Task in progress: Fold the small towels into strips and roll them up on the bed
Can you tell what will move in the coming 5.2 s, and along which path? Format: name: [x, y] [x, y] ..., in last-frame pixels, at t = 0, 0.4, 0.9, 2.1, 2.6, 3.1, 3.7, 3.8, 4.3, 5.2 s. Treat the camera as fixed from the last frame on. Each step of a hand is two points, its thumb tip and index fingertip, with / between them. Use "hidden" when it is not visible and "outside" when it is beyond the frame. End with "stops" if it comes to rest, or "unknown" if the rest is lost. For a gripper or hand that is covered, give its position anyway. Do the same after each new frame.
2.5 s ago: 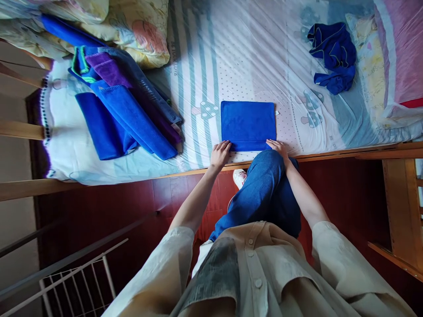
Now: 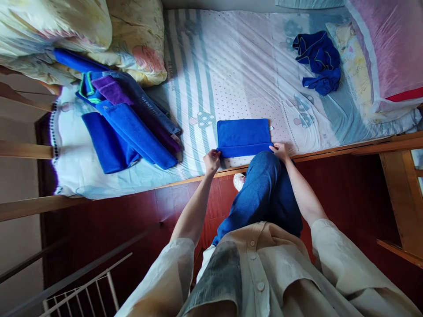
left hand: [218, 152]/[218, 152] [219, 150]/[218, 151] [225, 156]/[226, 147] [221, 156]/[222, 151] [220, 150]/[219, 153] [218, 152]/[218, 155] [219, 153]/[218, 156] [219, 154]/[217, 156] [219, 155]/[218, 156] [223, 158]/[225, 148]
right hand: [268, 145]/[277, 149] [268, 144]/[277, 149] [267, 150]/[263, 144] [269, 150]/[267, 146] [269, 146]/[273, 150] [268, 145]/[275, 151] [268, 146]/[276, 152] [268, 146]/[276, 152] [268, 146]/[276, 152] [267, 148]/[262, 144]

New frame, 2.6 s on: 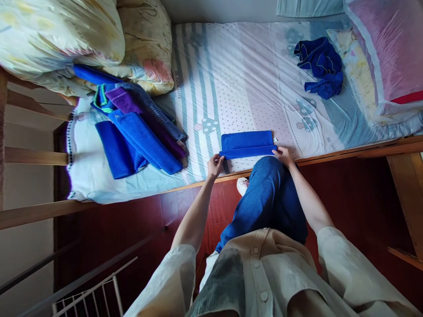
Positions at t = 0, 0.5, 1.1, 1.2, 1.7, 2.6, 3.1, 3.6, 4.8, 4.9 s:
bright blue towel: [248, 145] [247, 149] [247, 148] [247, 149] [247, 149] [247, 149] [247, 147] [247, 151] stops
left hand: [224, 156]/[223, 158] [221, 157]/[221, 160] [222, 158]/[221, 161] [222, 159]/[221, 161] [222, 160]/[221, 161] [227, 163]/[229, 153] [224, 161]/[229, 151] [221, 165]/[226, 156] [221, 156]/[221, 158] [221, 156]/[221, 158]
right hand: [272, 150]/[276, 154] [271, 149]/[278, 156] [271, 150]/[279, 156] [271, 150]/[279, 156] [271, 150]/[279, 156] [270, 153]/[265, 149] [272, 154]/[267, 146] [271, 156]/[267, 150] [270, 149]/[275, 154] [270, 149]/[275, 155]

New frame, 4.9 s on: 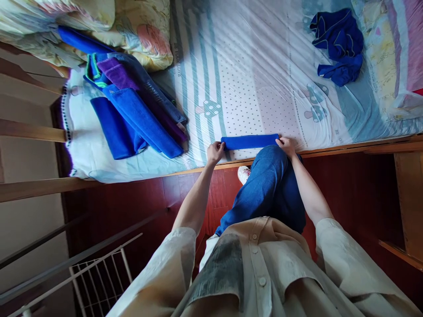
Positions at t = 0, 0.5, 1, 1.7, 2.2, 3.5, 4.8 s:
bright blue towel: [250, 142] [250, 142] [251, 142] [251, 141] [237, 138] [151, 117] [107, 130]
left hand: [223, 142]/[223, 144] [223, 143]/[223, 144] [220, 142]/[218, 143] [228, 140]/[228, 145] [228, 140]/[222, 140] [185, 140]/[174, 136] [145, 143]/[134, 142]
right hand: [274, 138]/[279, 145] [276, 139]/[281, 145] [278, 137]/[280, 144] [269, 127]/[269, 125] [235, 148]/[229, 126] [102, 121]/[127, 110] [73, 136]/[81, 121]

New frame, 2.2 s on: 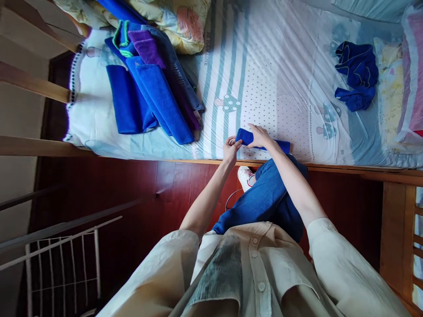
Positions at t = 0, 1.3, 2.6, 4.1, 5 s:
bright blue towel: [250, 138] [178, 100] [124, 103] hidden hidden
blue towel with pink mark: [355, 98] [355, 98] [355, 98] [355, 98] [363, 92]
left hand: [241, 139]/[235, 137] [201, 129]/[190, 123] [157, 124]/[145, 120] [269, 152]/[271, 152] [265, 154]/[269, 151]
right hand: [244, 147]/[243, 125] [135, 95]/[160, 89] [90, 101]/[102, 88] [335, 142]/[336, 138] [352, 97]/[357, 93]

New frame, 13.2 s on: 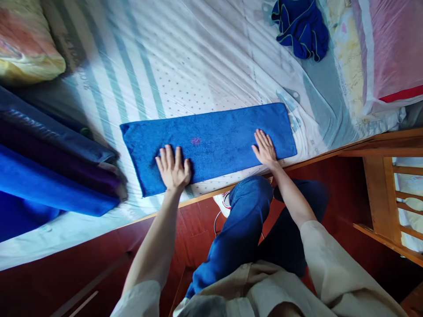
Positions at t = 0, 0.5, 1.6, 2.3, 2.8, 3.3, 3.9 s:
blue towel with pink mark: [211, 145] [214, 143] [214, 143] [219, 146] [217, 150] [218, 151] [220, 145]
left hand: [189, 160]/[179, 147] [201, 155]/[193, 140] [156, 138]/[136, 125] [162, 185]/[146, 174] [201, 191]/[197, 176] [221, 162]/[227, 154] [220, 113]/[226, 110]
right hand: [254, 146]/[253, 132] [249, 137]/[248, 123] [272, 117]/[276, 104] [291, 151]/[295, 141] [247, 159]/[249, 149] [230, 171]/[231, 171] [234, 168]/[232, 168]

